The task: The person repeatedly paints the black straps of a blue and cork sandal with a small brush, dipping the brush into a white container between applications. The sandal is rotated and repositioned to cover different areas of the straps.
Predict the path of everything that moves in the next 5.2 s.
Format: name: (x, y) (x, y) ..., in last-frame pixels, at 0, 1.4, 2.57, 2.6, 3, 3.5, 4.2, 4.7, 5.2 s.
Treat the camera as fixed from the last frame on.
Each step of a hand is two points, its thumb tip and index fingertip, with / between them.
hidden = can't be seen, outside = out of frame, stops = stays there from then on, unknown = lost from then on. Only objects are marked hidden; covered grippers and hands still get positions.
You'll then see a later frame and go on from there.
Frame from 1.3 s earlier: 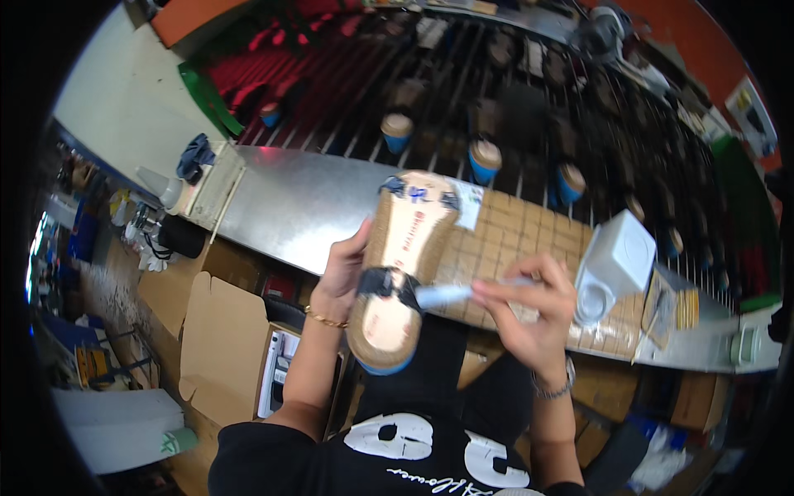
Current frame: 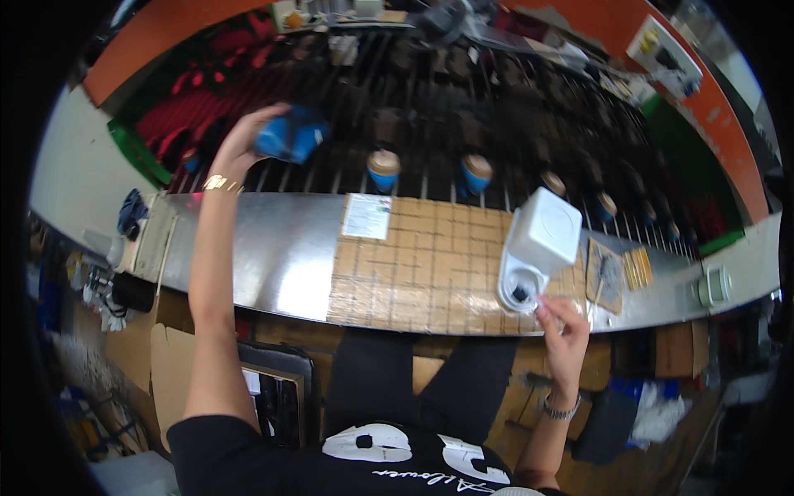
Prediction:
small white brush with black bristles: (533, 299) (521, 316) (515, 344) (512, 342) (514, 300) (499, 366) (493, 292) (475, 340) (478, 336)
cork sandal on blue last: (292, 134) (463, 329) (456, 323) (454, 323) (455, 323) (447, 326) (441, 322) (434, 315) (428, 314)
left hand: (278, 107)/(290, 109) (434, 321)/(422, 288) (435, 317)/(428, 280) (434, 315)/(426, 278) (414, 303)/(393, 265) (449, 309)/(456, 270) (435, 287)/(392, 238) (429, 273)/(389, 227) (424, 279)/(379, 223)
right hand: (537, 310)/(537, 295) (544, 322)/(551, 306) (536, 335)/(541, 316) (531, 346)/(538, 327) (545, 317)/(552, 302) (523, 363)/(526, 344) (514, 308)/(518, 291) (508, 349)/(510, 335) (497, 344)/(506, 324)

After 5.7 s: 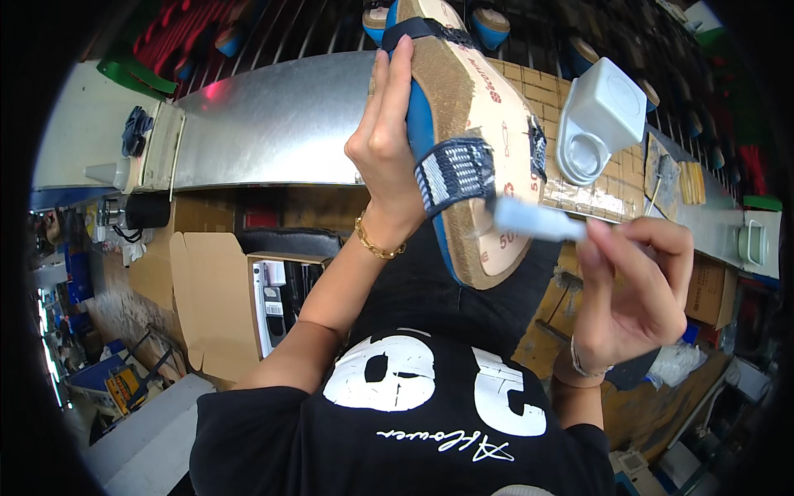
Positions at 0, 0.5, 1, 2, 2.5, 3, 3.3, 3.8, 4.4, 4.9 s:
small white brush with black bristles: (546, 223) (481, 285) (520, 259) (596, 164) (605, 169) (575, 148) (598, 157) (596, 122) (567, 145) (562, 157)
cork sandal on blue last: (471, 143) (449, 151) (434, 167) (401, 143) (437, 166) (534, 190) (546, 193) (535, 191) (515, 167) (517, 188)
left hand: (454, 108)/(407, 42) (439, 111)/(412, 51) (454, 128)/(441, 71) (306, 75)/(449, 76) (385, 99)/(452, 110) (482, 124)/(545, 151) (495, 153)/(550, 186) (463, 106)/(548, 135) (461, 110)/(539, 141) (451, 71)/(551, 108)
right hand: (574, 245)/(590, 223) (520, 290)/(512, 274) (535, 250)/(542, 234) (613, 179)/(614, 176) (620, 180)/(613, 179) (602, 165)/(613, 152) (629, 176)/(644, 156) (615, 153)/(619, 135) (599, 191)/(615, 173) (591, 164)/(600, 140)

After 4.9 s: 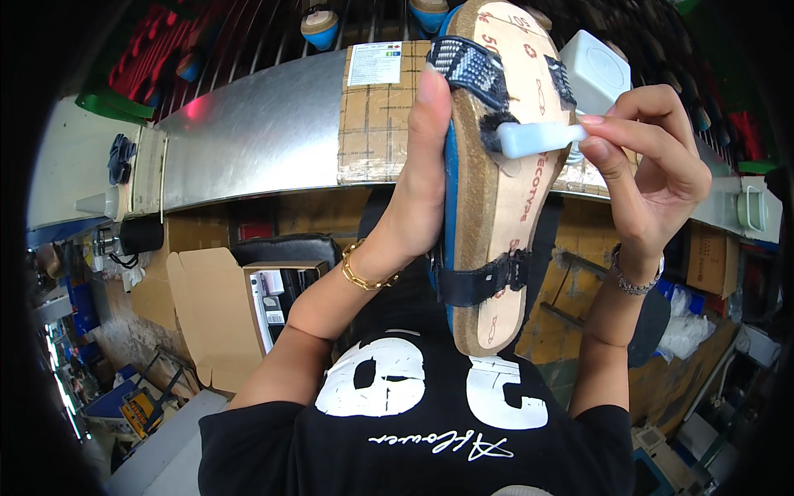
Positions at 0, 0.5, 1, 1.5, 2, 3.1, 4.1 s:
small white brush with black bristles: (546, 136) (523, 219) (514, 256) (507, 210) (497, 285) (500, 253) (556, 107)
cork sandal on blue last: (499, 174) (480, 178) (462, 175) (408, 144) (413, 138) (457, 174) (211, 46)
left hand: (409, 56)/(531, 86) (370, 38)/(501, 52) (353, 34)/(476, 39) (238, 98)/(337, 33) (272, 72)/(385, 33) (395, 34)/(478, 56) (177, 56)/(224, 32)
right hand: (579, 141)/(585, 114) (561, 206)/(559, 181) (556, 249)/(549, 215) (536, 211)/(542, 186) (536, 248)/(528, 235) (523, 254)/(524, 231) (555, 124)/(557, 116)

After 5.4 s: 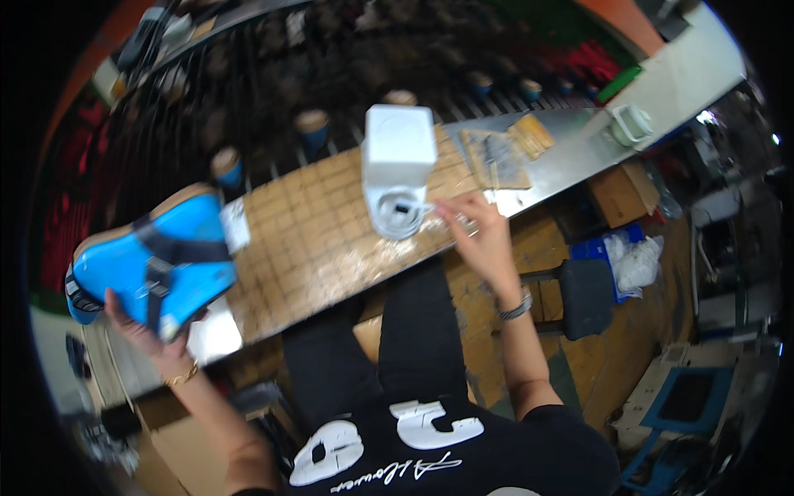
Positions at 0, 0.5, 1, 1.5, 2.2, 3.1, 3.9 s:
small white brush with black bristles: (419, 208) (418, 204) (423, 201) (366, 243) (377, 246) (348, 253) (383, 336)
cork sandal on blue last: (155, 260) (181, 310) (315, 330) (353, 291) (360, 297) (327, 299) (314, 310)
left hand: (110, 295)/(139, 253) (164, 389)/(124, 292) (286, 309)/(255, 276) (338, 278)/(293, 237) (317, 293)/(275, 257) (293, 288)/(258, 261) (193, 285)/(263, 237)
right hand: (442, 213)/(438, 199) (438, 205)/(440, 201) (439, 205)/(437, 208) (398, 238)/(388, 221) (415, 226)/(394, 215) (389, 255)/(377, 233) (401, 324)/(389, 307)

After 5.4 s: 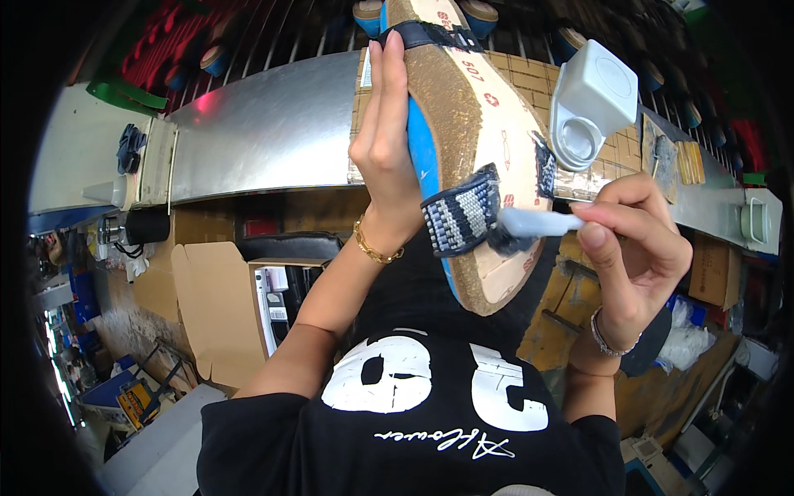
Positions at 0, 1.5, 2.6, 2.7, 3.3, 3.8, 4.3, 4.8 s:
small white brush with black bristles: (542, 223) (505, 285) (614, 164) (610, 150) (597, 155) (554, 146) (582, 167) (553, 176)
cork sandal on blue last: (474, 149) (456, 158) (388, 127) (404, 117) (415, 162) (515, 173) (529, 185) (493, 160)
left hand: (469, 106)/(390, 33) (450, 126)/(412, 59) (307, 124)/(407, 89) (295, 124)/(397, 85) (347, 95)/(440, 101) (456, 117)/(530, 131) (473, 152)/(542, 168) (408, 78)/(516, 91)
right hand: (569, 223)/(577, 194) (537, 269)/(537, 256) (617, 201)/(621, 184) (620, 181)/(622, 169) (612, 164)/(604, 169) (586, 162)/(598, 138) (613, 177)/(624, 151) (581, 178)/(586, 152)

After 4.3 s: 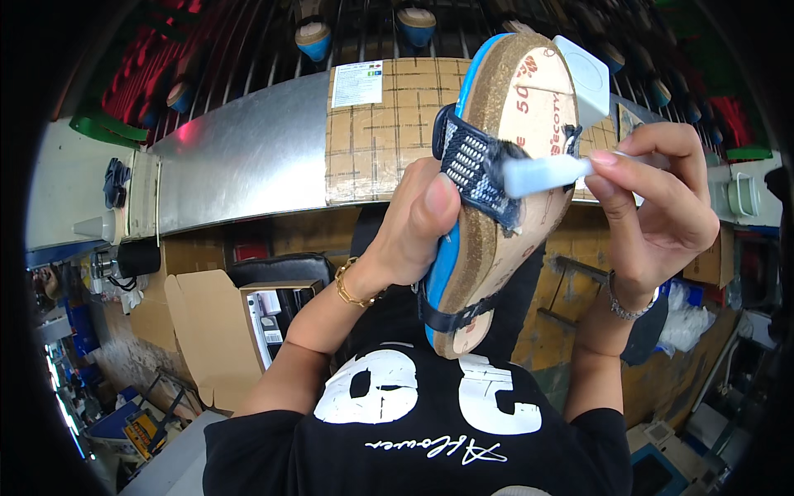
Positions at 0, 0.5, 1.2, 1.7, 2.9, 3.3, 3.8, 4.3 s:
small white brush with black bristles: (552, 172) (524, 184) (531, 155) (505, 205) (484, 243) (491, 288) (481, 288) (490, 292)
cork sandal on blue last: (499, 196) (461, 175) (475, 187) (461, 201) (377, 158) (392, 161) (435, 178) (444, 194)
left hand: (430, 175)/(516, 175) (366, 105)/(483, 100) (390, 112)/(501, 115) (364, 83)/(483, 82) (226, 137)/(287, 57) (257, 103)/(326, 65) (347, 70)/(444, 71) (375, 64)/(471, 77)
right hand: (586, 179)/(594, 152) (553, 183)/(556, 157) (569, 163)/(573, 138) (551, 194)/(545, 177) (521, 250)/(516, 227) (529, 268)/(515, 250) (523, 276)/(508, 269) (516, 262)/(511, 250)

